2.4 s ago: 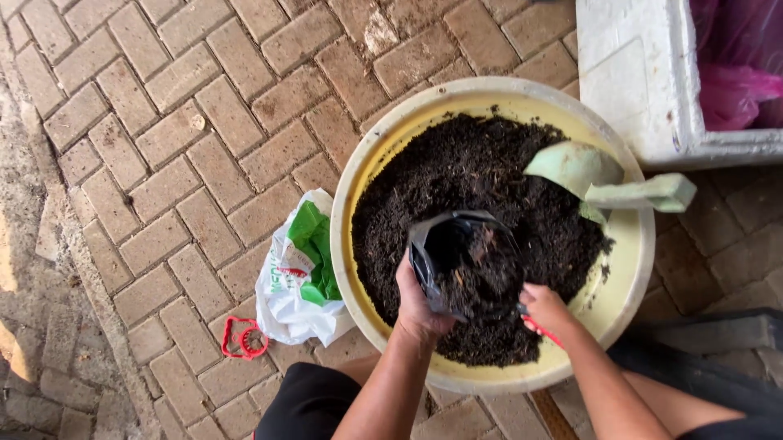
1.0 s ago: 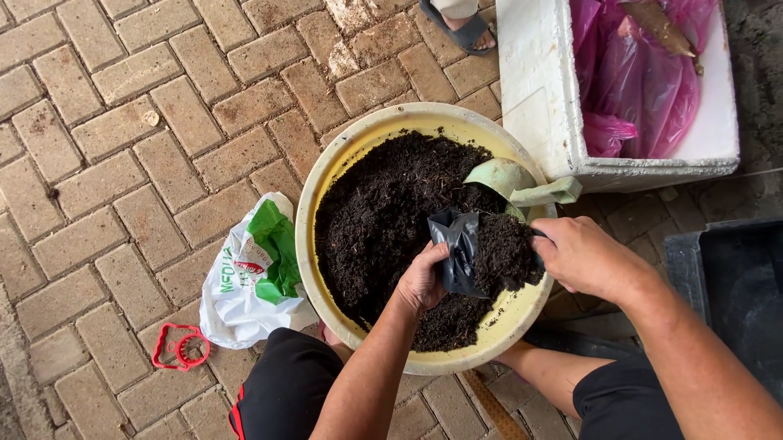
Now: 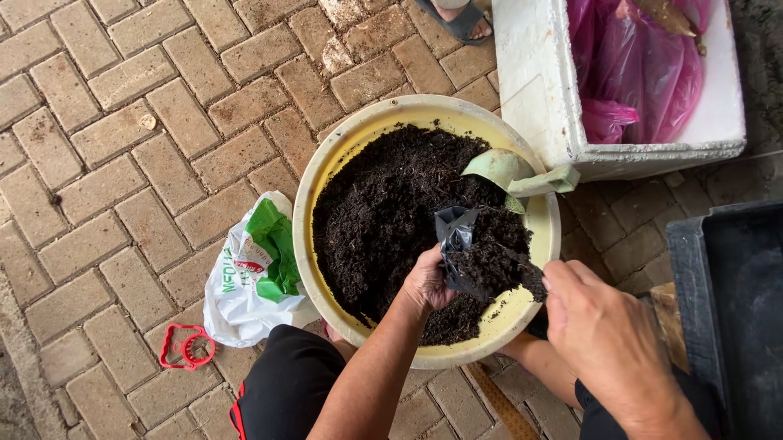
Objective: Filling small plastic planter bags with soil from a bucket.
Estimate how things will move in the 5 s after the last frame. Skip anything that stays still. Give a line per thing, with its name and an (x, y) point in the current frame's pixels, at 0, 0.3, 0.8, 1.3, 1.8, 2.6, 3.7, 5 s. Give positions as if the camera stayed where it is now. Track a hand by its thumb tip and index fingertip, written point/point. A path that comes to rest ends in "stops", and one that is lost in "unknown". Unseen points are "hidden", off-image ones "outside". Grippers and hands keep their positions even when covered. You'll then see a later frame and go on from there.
black plastic planter bag: (465, 251) (453, 250) (449, 249) (437, 233) (434, 227) (469, 238) (494, 264) (490, 284)
red-handled garden trowel: (529, 274) (520, 265) (513, 284) (504, 308) (492, 339) stops
left hand: (455, 241)/(467, 241) (451, 245)/(458, 239) (442, 242)/(454, 244) (434, 222)/(438, 208) (432, 219)/(429, 214) (447, 225)/(466, 219) (470, 264)/(474, 247) (476, 278)/(484, 258)
right hand: (550, 288)/(551, 279) (547, 274)/(545, 271) (488, 302)/(493, 312) (467, 323)/(440, 299) (464, 307)/(432, 295) (535, 243)/(507, 234) (537, 235)/(531, 240) (529, 226)/(524, 232)

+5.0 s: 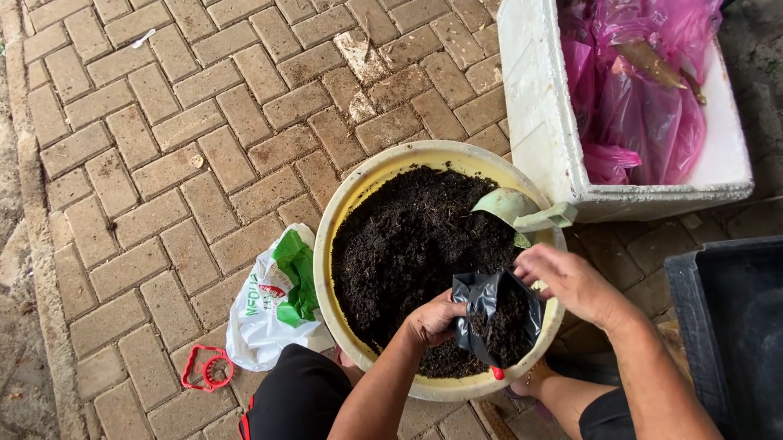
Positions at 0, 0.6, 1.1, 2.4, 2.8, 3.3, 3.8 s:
black plastic planter bag: (497, 318) (499, 315) (480, 263) (474, 252) (459, 254) (490, 268) (478, 301)
left hand: (483, 310)/(492, 292) (486, 306)/(496, 295) (465, 261)/(472, 260) (463, 254)/(455, 244) (465, 259)/(456, 248) (455, 258)/(467, 259) (443, 256)/(468, 274)
right hand: (531, 260)/(526, 266) (524, 276)/(527, 270) (528, 289)/(512, 276) (528, 283)/(533, 272) (480, 259)/(487, 259) (527, 242)/(522, 239) (506, 263)/(506, 265)

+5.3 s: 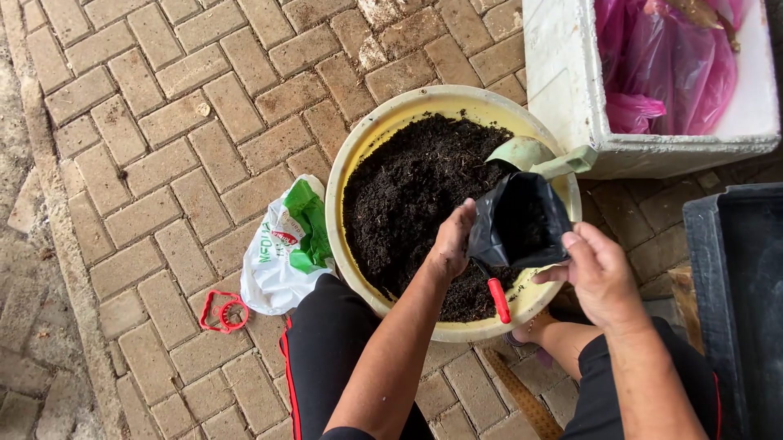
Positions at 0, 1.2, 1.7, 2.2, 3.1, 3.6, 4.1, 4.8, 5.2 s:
black plastic planter bag: (517, 224) (513, 228) (512, 243) (517, 241) (503, 204) (501, 185) (507, 205) (516, 202) (519, 210)
left hand: (465, 203)/(487, 207) (462, 194)/(492, 203) (475, 198)/(497, 217) (483, 203)/(501, 211) (438, 183)/(472, 186) (435, 186)/(469, 189) (431, 180)/(467, 182) (431, 183)/(471, 177) (444, 184)/(487, 192)
right hand: (565, 235)/(548, 241) (561, 218)/(562, 233) (533, 205)/(537, 197) (519, 188)/(504, 190) (586, 197)/(603, 207) (552, 197)/(542, 187) (564, 238)/(554, 247) (553, 235)/(550, 250) (561, 231)/(572, 225)

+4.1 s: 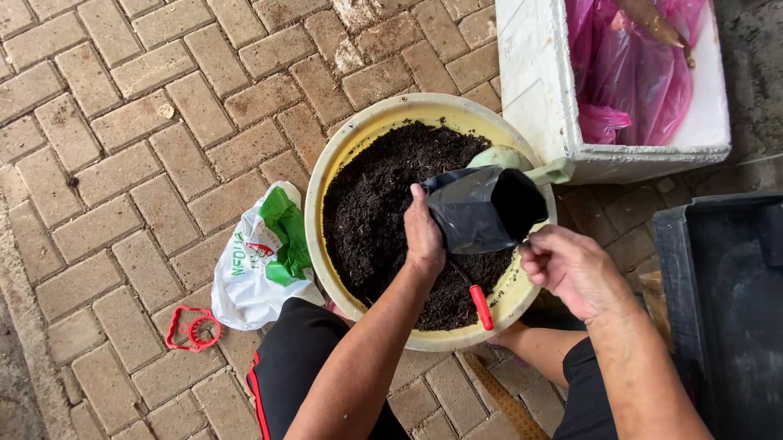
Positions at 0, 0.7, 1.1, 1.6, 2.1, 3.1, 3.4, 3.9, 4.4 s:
black plastic planter bag: (485, 210) (493, 206) (495, 215) (502, 242) (495, 217) (469, 188) (465, 186) (452, 154) (436, 162)
left hand: (410, 187)/(444, 188) (410, 190)/(448, 183) (422, 190)/(465, 197) (446, 198)/(478, 215) (435, 198)/(466, 204) (401, 185)/(436, 188) (396, 191)/(429, 192) (384, 162)/(419, 163) (372, 168)/(406, 170)
right hand: (539, 240)/(531, 249) (529, 238)/(527, 252) (537, 234)/(546, 228) (557, 187)/(571, 195) (555, 182)/(559, 173) (498, 234)/(520, 214) (525, 210)/(529, 212) (519, 263)/(526, 256) (480, 267)/(494, 266)

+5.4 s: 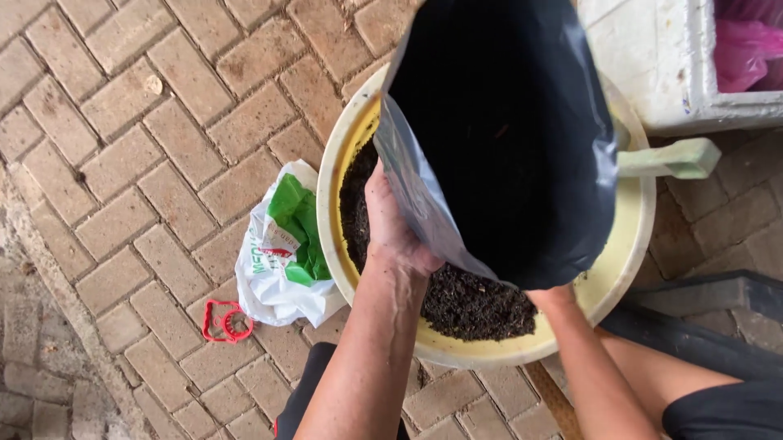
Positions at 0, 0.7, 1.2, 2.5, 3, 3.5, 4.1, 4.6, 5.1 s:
black plastic planter bag: (495, 141) (518, 146) (537, 152) (503, 145) (459, 128) (439, 163) (460, 205) (519, 224) (520, 224)
red-handled garden trowel: hidden hidden hidden (477, 266) (494, 272) (492, 287) (662, 311) (655, 274) (625, 254)
left hand: (389, 151)/(441, 145) (397, 150)/(454, 151) (396, 144)/(445, 137) (391, 138)/(435, 137) (361, 137)/(386, 138) (363, 142)/(394, 142) (405, 184)/(429, 190) (460, 184)/(489, 202) (450, 187)/(493, 191)
right hand: (514, 251)/(523, 223) (480, 274)/(486, 276) (535, 237)/(510, 228) (480, 258)/(482, 272) (497, 261)/(498, 276) (490, 273)/(493, 291) (665, 284)/(658, 311) (638, 247)/(640, 273) (632, 273)/(644, 281)

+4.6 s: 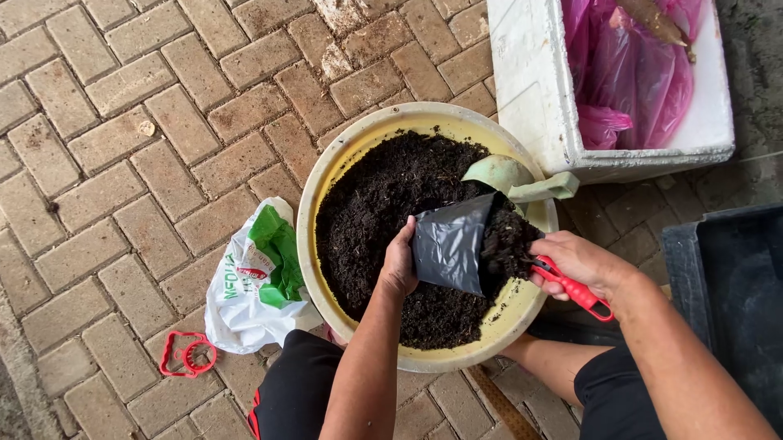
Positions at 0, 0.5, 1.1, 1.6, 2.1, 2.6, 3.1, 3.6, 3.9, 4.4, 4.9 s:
black plastic planter bag: (455, 244) (456, 245) (409, 218) (408, 214) (426, 227) (456, 226) (437, 223) (430, 228) (433, 208) (471, 202) (495, 220)
red-handled garden trowel: (538, 263) (506, 239) (485, 268) (456, 316) (548, 292) (508, 235) (541, 245) (488, 275) (462, 289) stops
left hand: (409, 216)/(432, 229) (402, 219)/(435, 222) (370, 206)/(404, 199) (361, 204)/(393, 200) (379, 215)/(404, 214) (406, 208)/(436, 214) (394, 210)/(416, 212) (386, 216)/(420, 209) (383, 207)/(411, 195) (396, 193)/(434, 183) (424, 197)/(462, 191)
right hand: (530, 248)/(534, 267) (512, 252)/(525, 261) (494, 272)/(501, 274) (461, 305)/(458, 314) (555, 272)/(539, 285) (509, 241)/(512, 246) (544, 256)/(533, 274) (460, 296)/(467, 301) (511, 238)/(485, 249) (526, 239)/(522, 256) (556, 238)/(556, 255)

